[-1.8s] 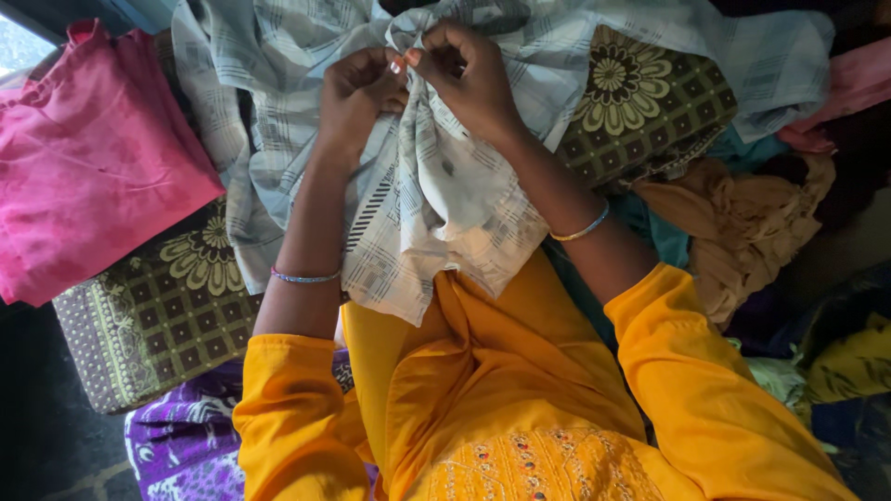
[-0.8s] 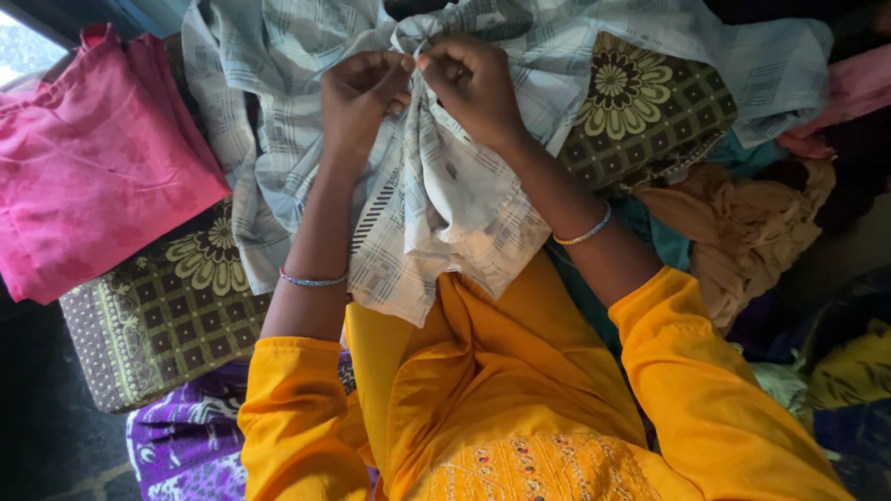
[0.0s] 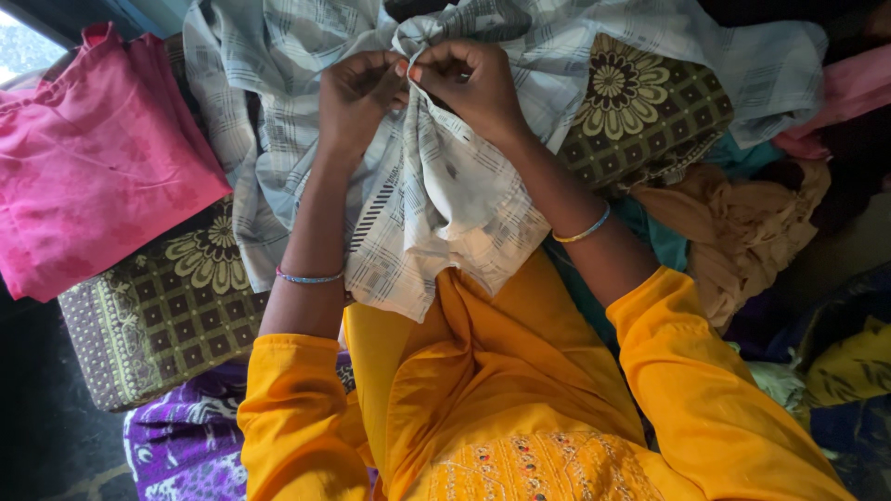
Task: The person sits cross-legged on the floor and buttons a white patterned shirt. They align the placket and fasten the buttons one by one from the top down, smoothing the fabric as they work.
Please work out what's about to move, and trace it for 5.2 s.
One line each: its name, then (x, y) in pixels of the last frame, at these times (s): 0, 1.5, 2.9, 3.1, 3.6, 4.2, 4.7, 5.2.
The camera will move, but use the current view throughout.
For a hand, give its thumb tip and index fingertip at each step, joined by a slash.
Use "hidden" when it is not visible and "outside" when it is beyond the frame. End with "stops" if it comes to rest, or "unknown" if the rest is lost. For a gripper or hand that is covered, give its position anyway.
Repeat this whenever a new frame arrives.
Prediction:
left hand: (401, 70)/(405, 64) (402, 73)/(387, 39) (424, 91)/(400, 27) (422, 94)/(402, 32) (414, 79)/(394, 31) (411, 77)/(363, 21) (407, 77)/(357, 27) (406, 76)/(360, 17)
right hand: (414, 73)/(416, 66) (411, 84)/(425, 80) (422, 83)/(431, 77) (424, 84)/(430, 78) (419, 85)/(431, 78) (418, 87)/(431, 71) stops

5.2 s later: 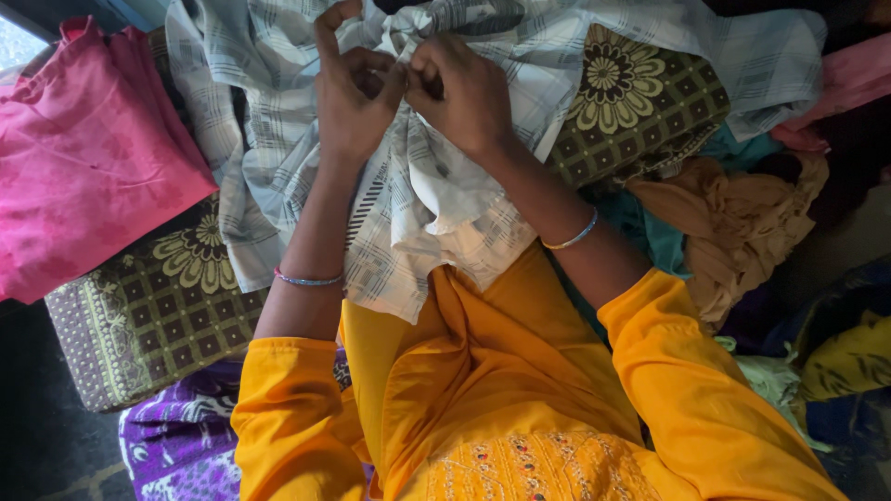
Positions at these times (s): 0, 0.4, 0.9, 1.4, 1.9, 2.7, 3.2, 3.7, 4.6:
left hand: (397, 70)/(348, 10) (398, 72)/(345, 15) (397, 76)/(359, 27) (407, 77)/(361, 12) (406, 81)/(369, 20) (410, 77)/(378, 22) (407, 78)/(369, 24) (405, 76)/(368, 34) (405, 66)/(361, 15)
right hand: (410, 82)/(424, 65) (409, 93)/(423, 73) (415, 76)/(422, 58) (414, 68)/(422, 56) (410, 69)/(421, 62) (417, 71)/(422, 60) (409, 76)/(421, 62) (416, 80)/(424, 64) (406, 64)/(429, 66)

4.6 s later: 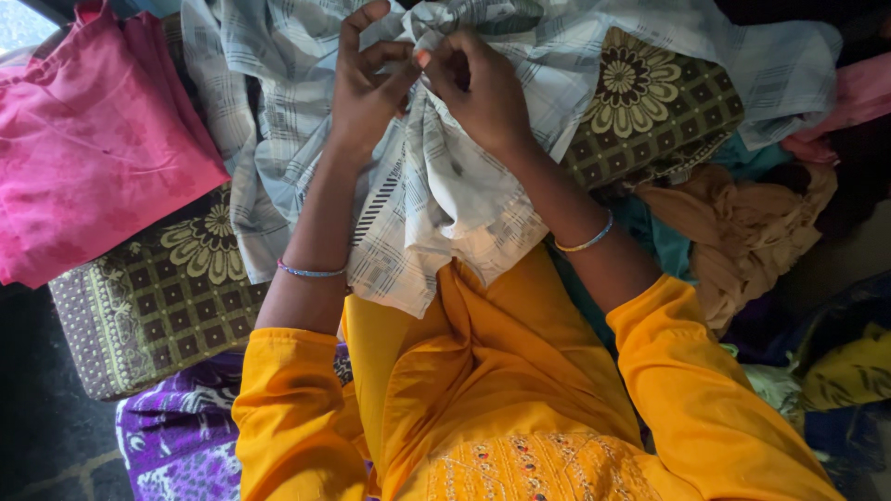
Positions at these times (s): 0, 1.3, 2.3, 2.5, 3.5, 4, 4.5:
left hand: (421, 61)/(379, 9) (411, 47)/(357, 6) (447, 129)/(452, 36) (430, 100)/(439, 31) (444, 99)/(436, 94) (489, 117)/(481, 104) (489, 126)/(482, 111)
right hand: (422, 60)/(445, 63) (571, 148)/(568, 132) (486, 108)/(499, 96) (493, 101)/(509, 99) (494, 102)/(527, 121) (497, 103)/(506, 114) (496, 110)/(500, 110)

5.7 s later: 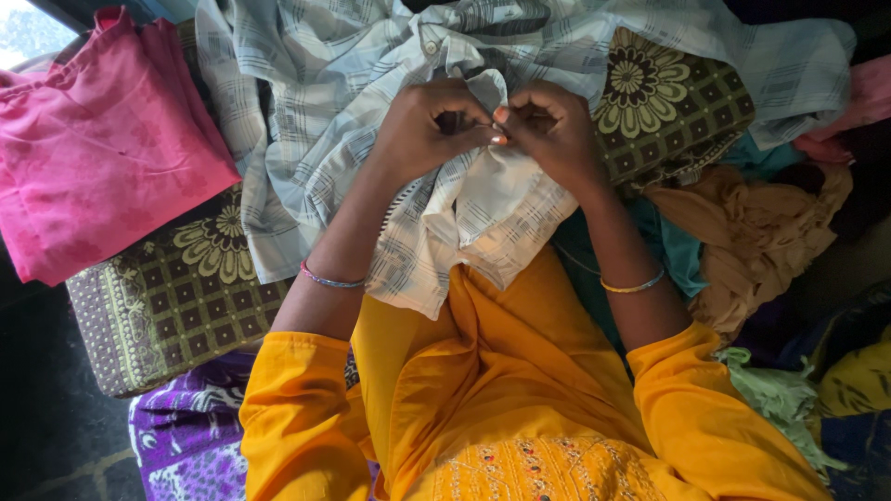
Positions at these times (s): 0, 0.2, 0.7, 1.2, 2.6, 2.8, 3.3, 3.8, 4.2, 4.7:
left hand: (496, 138)/(487, 125) (496, 137)/(484, 122) (489, 139)/(488, 122) (487, 135)/(484, 120) (488, 138)/(475, 120) (483, 140)/(477, 119) (483, 142)/(477, 116) (488, 126)/(478, 104) stops

